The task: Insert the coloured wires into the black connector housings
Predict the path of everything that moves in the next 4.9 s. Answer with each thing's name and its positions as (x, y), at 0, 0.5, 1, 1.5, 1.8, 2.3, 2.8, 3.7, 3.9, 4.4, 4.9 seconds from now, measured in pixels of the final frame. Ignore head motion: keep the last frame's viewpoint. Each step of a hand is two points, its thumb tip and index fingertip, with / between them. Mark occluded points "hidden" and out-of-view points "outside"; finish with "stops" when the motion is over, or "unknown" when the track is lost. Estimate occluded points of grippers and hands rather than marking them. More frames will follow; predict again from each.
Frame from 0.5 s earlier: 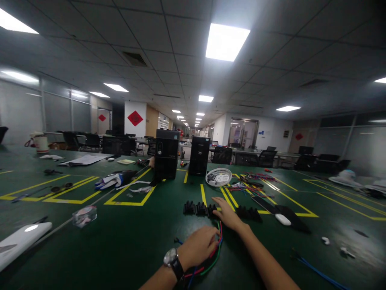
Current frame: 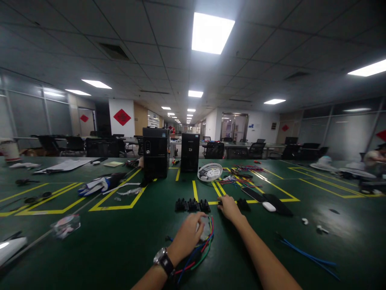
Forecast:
black connector housing: (210, 216) (189, 224) (180, 222) (181, 217) (183, 217) (185, 218) (186, 214) (193, 213) (190, 209) (164, 206) (203, 212)
blue wire: (308, 256) (308, 256) (284, 235) (195, 248) (196, 248) (199, 247) (195, 252) (202, 244) (200, 243) (180, 243) (201, 237)
left hand: (205, 222)/(207, 217) (186, 204)/(191, 205) (185, 202)/(193, 204) (186, 202)/(194, 203) (188, 203)/(195, 204) (192, 206)/(195, 204) (190, 206)/(190, 201) (192, 204)/(195, 204) (189, 202)/(191, 199) (157, 199)/(162, 199) (194, 207)/(196, 204)

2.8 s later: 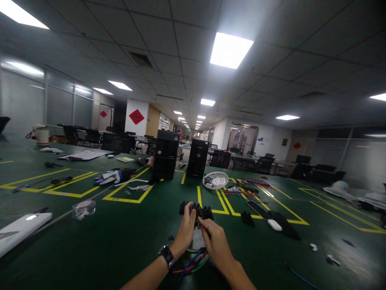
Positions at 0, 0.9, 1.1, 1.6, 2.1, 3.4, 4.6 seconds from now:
black connector housing: (195, 215) (199, 216) (197, 212) (172, 206) (208, 217) (218, 215) (218, 215)
black connector housing: (247, 218) (247, 218) (247, 218) (247, 218) (247, 218) (197, 223) (201, 217)
blue wire: (200, 254) (204, 250) (203, 249) (183, 245) (202, 242) stops
blue wire: (302, 279) (302, 279) (302, 279) (302, 279) (302, 279) (302, 279) (202, 244)
left hand: (197, 210)/(196, 204) (198, 208)/(201, 209) (196, 206)/(197, 203) (165, 198)/(170, 199) (200, 211)/(201, 209) (196, 208)/(200, 208) (191, 205)/(196, 204)
right hand: (203, 227)/(196, 218) (212, 221)/(203, 217) (213, 218)/(203, 213) (191, 241)/(182, 240) (213, 226)/(207, 207) (227, 233)/(224, 212) (200, 216)/(202, 213)

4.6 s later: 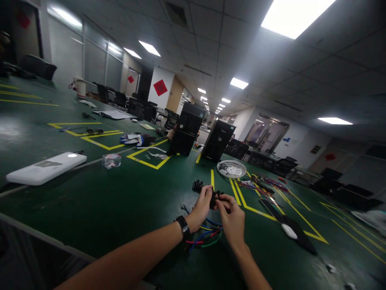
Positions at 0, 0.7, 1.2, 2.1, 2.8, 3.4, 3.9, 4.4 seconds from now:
black connector housing: (232, 203) (232, 203) (232, 203) (232, 203) (241, 207) (251, 210) stops
black connector housing: (213, 199) (215, 203) (215, 202) (222, 212) (203, 185) (208, 190) (212, 198) (211, 197)
red wire: (200, 242) (200, 242) (200, 242) (200, 242) (200, 242) (227, 254) (270, 263) (271, 247)
green wire: (212, 242) (212, 242) (212, 242) (212, 242) (212, 242) (266, 234) (314, 258) (311, 259)
yellow wire: (207, 229) (207, 229) (207, 229) (207, 229) (207, 229) (241, 258) (265, 262) (288, 266)
blue wire: (202, 240) (202, 240) (202, 240) (202, 240) (202, 240) (244, 259) (261, 261) (287, 264)
blue wire: (211, 223) (211, 223) (211, 223) (211, 223) (211, 223) (237, 245) (265, 254) (294, 264)
blue wire: (218, 228) (222, 229) (218, 225) (217, 238) (217, 238) (249, 254) outside outside
left hand: (212, 187)/(215, 187) (215, 193)/(218, 191) (217, 196)/(217, 193) (217, 196)/(218, 194) (204, 184)/(201, 182) (209, 190)/(209, 185) (213, 205)/(215, 193) (217, 208)/(215, 188)
right hand: (219, 201)/(220, 198) (219, 204)/(218, 203) (220, 210)/(218, 206) (217, 221)/(222, 199) (235, 211)/(240, 193) (266, 266)/(250, 263) (283, 264)/(274, 250) (223, 209)/(221, 208)

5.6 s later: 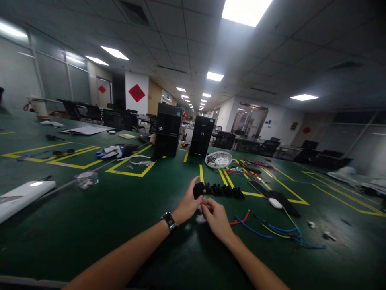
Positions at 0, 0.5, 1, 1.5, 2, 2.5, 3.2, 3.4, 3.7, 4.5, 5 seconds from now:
black connector housing: (199, 191) (193, 193) (180, 181) (182, 187) stops
red wire: (241, 221) (241, 221) (241, 221) (208, 224) (200, 221) stops
left hand: (204, 197)/(201, 177) (200, 186)/(200, 179) (176, 168)/(174, 167) (181, 175)/(183, 177) (193, 175)/(192, 171) (206, 193)/(204, 185) (208, 196)/(200, 182) (211, 200)/(201, 186) (209, 201)/(200, 185) (209, 204)/(209, 190) (211, 190)/(211, 186)
right hand: (202, 205)/(199, 206) (198, 209)/(195, 219) (198, 210)/(194, 216) (226, 205)/(222, 203) (223, 207)/(220, 208) (221, 201)/(216, 199) (220, 202)/(218, 199) (218, 200)/(214, 194) (213, 201)/(209, 205) (208, 203)/(208, 217) (207, 203)/(207, 216)

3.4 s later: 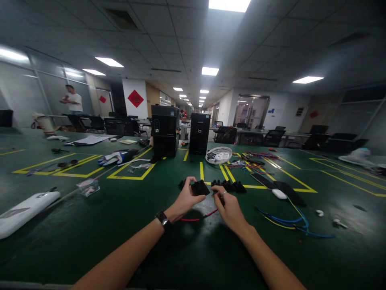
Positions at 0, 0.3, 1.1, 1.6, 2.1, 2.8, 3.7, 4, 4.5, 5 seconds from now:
black connector housing: (200, 188) (196, 189) (200, 192) (198, 190) (192, 187) (182, 182) (194, 191) (187, 184) (187, 189) (190, 191)
left hand: (206, 197)/(197, 183) (205, 197)/(196, 183) (205, 201)/(205, 186) (204, 187)/(206, 183) (190, 177)/(197, 179) (176, 171)/(183, 172) (196, 183)/(198, 183) (179, 173)/(185, 176) (186, 178)/(190, 182) (194, 177)/(190, 178)
right hand: (215, 196)/(210, 190) (209, 197)/(206, 202) (204, 200)/(206, 214) (203, 199)/(205, 213) (202, 196)/(207, 209) (203, 203)/(201, 211) (199, 199)/(201, 211) (199, 205)/(202, 216) (238, 173)/(236, 169) (239, 189)/(234, 185)

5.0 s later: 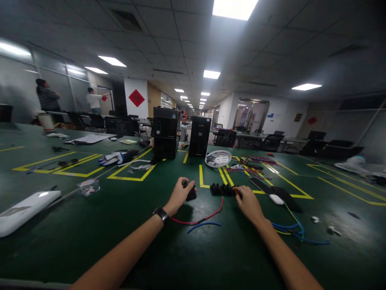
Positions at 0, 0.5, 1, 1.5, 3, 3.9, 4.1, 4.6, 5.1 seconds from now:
black connector housing: (191, 193) (198, 185) (200, 188) (192, 187) (185, 186) stops
black connector housing: (215, 189) (215, 189) (215, 189) (215, 189) (211, 196) (213, 196) (214, 199) (192, 184) (194, 187)
left hand: (194, 180)/(191, 181) (202, 176)/(203, 179) (206, 185)/(200, 180) (194, 190)/(197, 182) (205, 186)/(212, 186) (210, 190)/(216, 188) (215, 194)/(219, 188) (183, 176)/(189, 175) (189, 175)/(192, 175)
right hand: (238, 193)/(233, 190) (236, 197)/(231, 195) (239, 196)/(235, 193) (254, 196)/(250, 196) (215, 199)/(219, 206) (213, 203)/(219, 211) (213, 205)/(218, 214) (226, 191)/(230, 203) (199, 200)/(197, 183)

